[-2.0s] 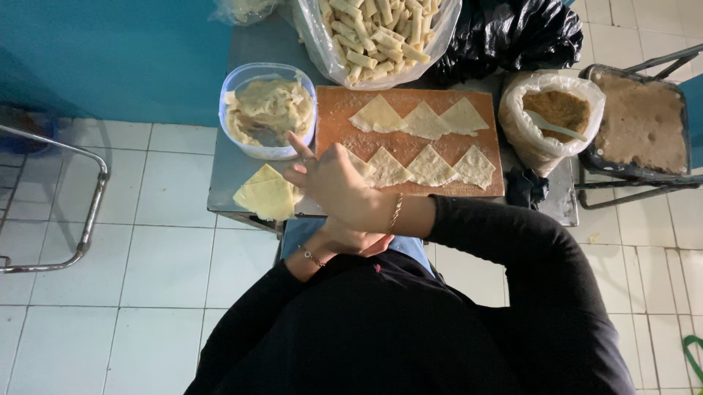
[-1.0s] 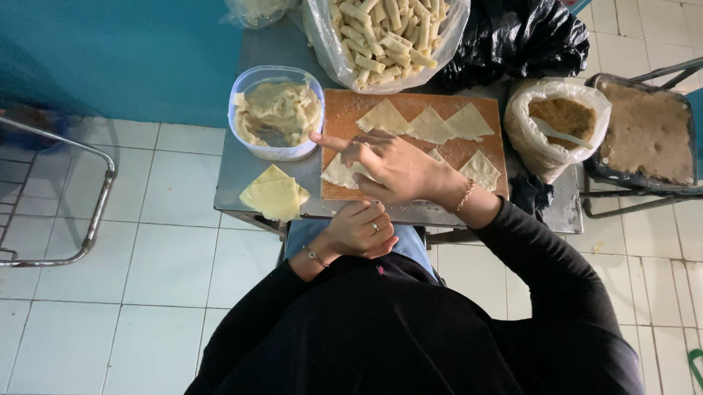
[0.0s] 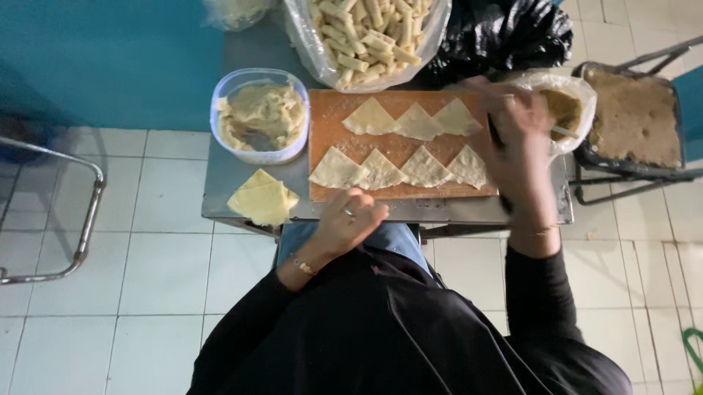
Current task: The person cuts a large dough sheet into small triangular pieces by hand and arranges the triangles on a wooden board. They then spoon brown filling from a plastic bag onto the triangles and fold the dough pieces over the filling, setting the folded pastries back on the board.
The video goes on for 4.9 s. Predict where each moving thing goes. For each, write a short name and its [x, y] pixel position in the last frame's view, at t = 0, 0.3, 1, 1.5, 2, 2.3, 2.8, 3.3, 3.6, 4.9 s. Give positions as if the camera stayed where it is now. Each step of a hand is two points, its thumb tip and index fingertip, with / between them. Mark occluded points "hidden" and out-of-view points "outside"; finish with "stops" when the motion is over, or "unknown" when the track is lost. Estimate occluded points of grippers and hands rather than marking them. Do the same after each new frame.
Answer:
black cloth: [522, 189] [522, 189] [496, 206] [433, 227] [460, 239] [461, 237] [503, 218] [545, 185] stops
pale plastic spoon: [562, 131] [562, 131] [562, 131] [562, 131] [562, 131] [562, 131] [562, 131] [562, 131] [546, 121] [579, 116]
left hand: [386, 216]/[388, 208] [326, 242]/[327, 197] [419, 233]/[426, 209] [410, 245]/[412, 242] [415, 248]/[426, 240] [417, 252]/[420, 242] [399, 237]/[424, 228] [362, 191]/[359, 191] [333, 176]/[320, 190] [320, 185]/[316, 184]
right hand: [473, 129]/[478, 104] [591, 164]/[599, 151] [496, 219]/[505, 209] [434, 249]/[437, 238] [465, 259]/[471, 247] [468, 259]/[473, 244] [512, 239]/[521, 225] [551, 165]/[562, 167] [556, 138]/[566, 145] [599, 145]/[592, 143]

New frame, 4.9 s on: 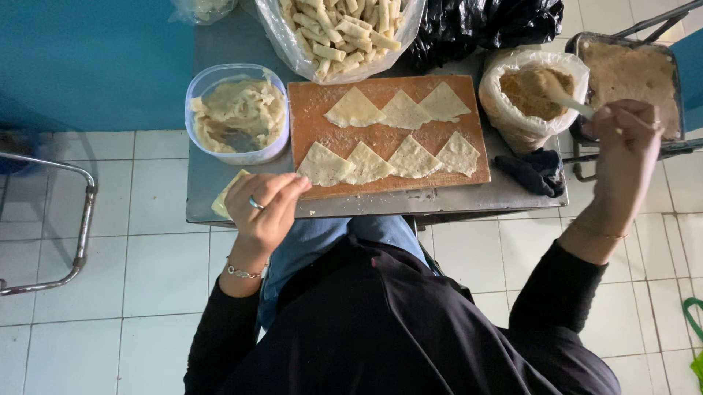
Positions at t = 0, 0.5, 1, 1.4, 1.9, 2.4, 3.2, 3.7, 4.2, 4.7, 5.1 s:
pale plastic spoon: [568, 99] [371, 152] [351, 152] [351, 151] [357, 151] [399, 155] [405, 154] [436, 153] [447, 153] [459, 151] [489, 152]
left hand: [307, 182]/[302, 182] [312, 192]/[287, 197] [317, 183]/[327, 162] [319, 182]/[324, 163] [325, 185]/[326, 164] [367, 184]/[369, 155] [370, 186]/[368, 157] [401, 184]/[406, 148] [405, 181]/[415, 150] [414, 186]/[419, 154] [445, 183]/[463, 148]
right hand: [595, 122]/[587, 121] [405, 153]/[407, 159] [378, 152]/[383, 151] [375, 152]/[380, 152] [389, 149]/[392, 149] [428, 153]/[434, 160] [433, 153]/[440, 159] [465, 157]/[469, 159] [476, 157]/[479, 155] [492, 156]/[495, 156] [513, 162]/[516, 166]

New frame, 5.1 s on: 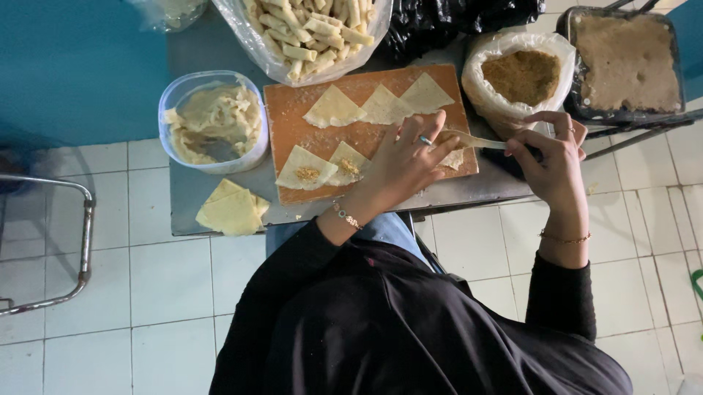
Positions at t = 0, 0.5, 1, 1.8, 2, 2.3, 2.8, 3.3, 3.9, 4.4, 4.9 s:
pale plastic spoon: [477, 142] [479, 143] [469, 122] [355, 89] [355, 89] [357, 91] [370, 89] [409, 99] [413, 105] [417, 106] [550, 63]
left hand: [438, 175]/[453, 138] [437, 177]/[450, 143] [418, 167]/[421, 123] [326, 112]/[346, 88] [321, 116]/[343, 92] [315, 119]/[339, 94] [311, 123]/[334, 97] [321, 114]/[324, 102] [326, 113]/[323, 101] [328, 114]/[322, 106] [317, 105]/[318, 103]
right hand: [506, 149]/[509, 152] [511, 149]/[512, 155] [497, 127]/[500, 131] [371, 81]/[378, 79] [371, 82]/[378, 81] [375, 84]/[382, 84] [389, 81]/[397, 78] [444, 98]/[446, 99] [438, 117]/[444, 116] [444, 124]/[442, 119] [573, 94]/[579, 93]

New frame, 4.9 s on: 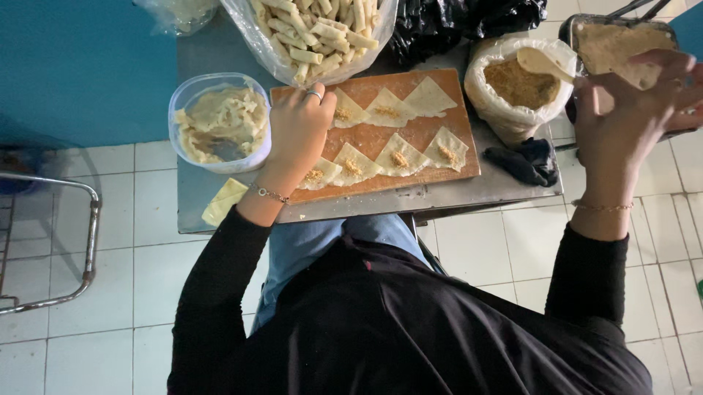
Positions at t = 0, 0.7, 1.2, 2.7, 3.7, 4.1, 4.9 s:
pale plastic spoon: [551, 68] [528, 88] [508, 82] [544, 70] [525, 94] stops
triangular dough piece: [321, 173] [321, 173] [321, 173] [321, 173] [308, 171] [304, 169] [303, 165]
left hand: [322, 109]/[323, 106] [322, 107]/[323, 106] [335, 105]/[321, 111] [297, 120]/[305, 113] [298, 177]/[293, 179] [307, 177]/[306, 167] [313, 180]/[312, 172]
right hand: [575, 100]/[581, 99] [553, 89]/[554, 93] [535, 85]/[540, 83] [573, 91]/[570, 92] [339, 175]/[345, 165] [329, 173]/[331, 163] [330, 185]/[316, 156]

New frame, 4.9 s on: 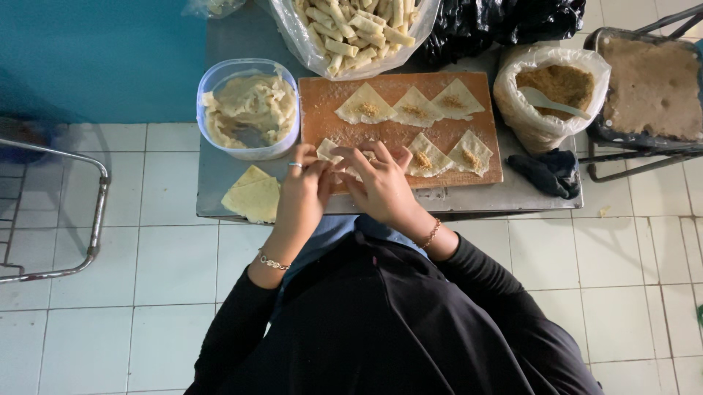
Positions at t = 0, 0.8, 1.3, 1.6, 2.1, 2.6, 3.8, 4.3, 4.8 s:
triangular dough piece: [331, 157] [331, 156] [329, 154] [330, 154] [328, 150] [329, 151] [327, 143] [322, 135] hidden
left hand: [328, 173]/[328, 165] [327, 173]/[329, 165] [331, 168]/[330, 163] [333, 172]/[326, 166] [329, 169]/[325, 159] [330, 167]/[327, 162] [325, 169]/[319, 133] [309, 170]/[294, 128] [341, 171]/[335, 155]
right hand: [345, 180]/[334, 149] [344, 175]/[343, 160] [344, 169]/[337, 159] [345, 175]/[341, 163] [340, 167]/[336, 157] [344, 168]/[337, 158] [343, 158]/[329, 140] [334, 149]/[326, 134] [390, 108]/[393, 71]

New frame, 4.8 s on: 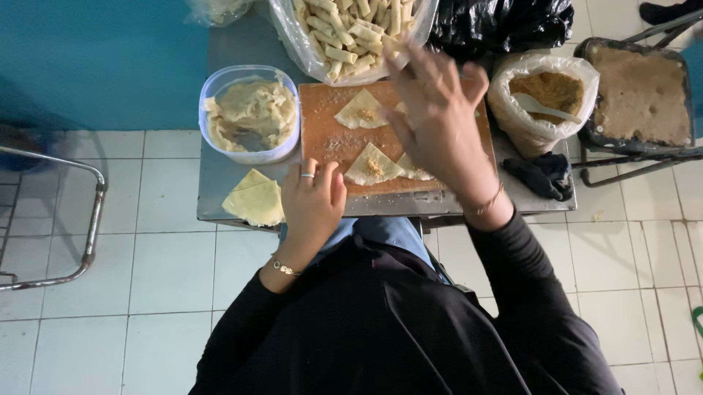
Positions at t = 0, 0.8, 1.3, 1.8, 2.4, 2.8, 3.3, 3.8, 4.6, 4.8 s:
triangular dough piece: [372, 166] [376, 165] [376, 166] [373, 165] [372, 161] [368, 159] [370, 157] [368, 155] stops
left hand: [339, 176]/[334, 160] [361, 172]/[364, 154] [369, 174]/[379, 150] [365, 176]/[371, 157] [366, 174]/[366, 170] [365, 168]/[365, 156] [370, 172]/[366, 164] [359, 170]/[363, 160] [355, 173]/[358, 157] [357, 170]/[363, 147]
right hand: [387, 114]/[391, 78] [391, 175]/[397, 163] [391, 175]/[390, 164] [382, 180]/[383, 160] [376, 186]/[380, 152] [379, 171]/[378, 164] [376, 178]/[375, 167] [375, 169]/[372, 163] [378, 164]/[369, 154] [384, 167]/[373, 153]

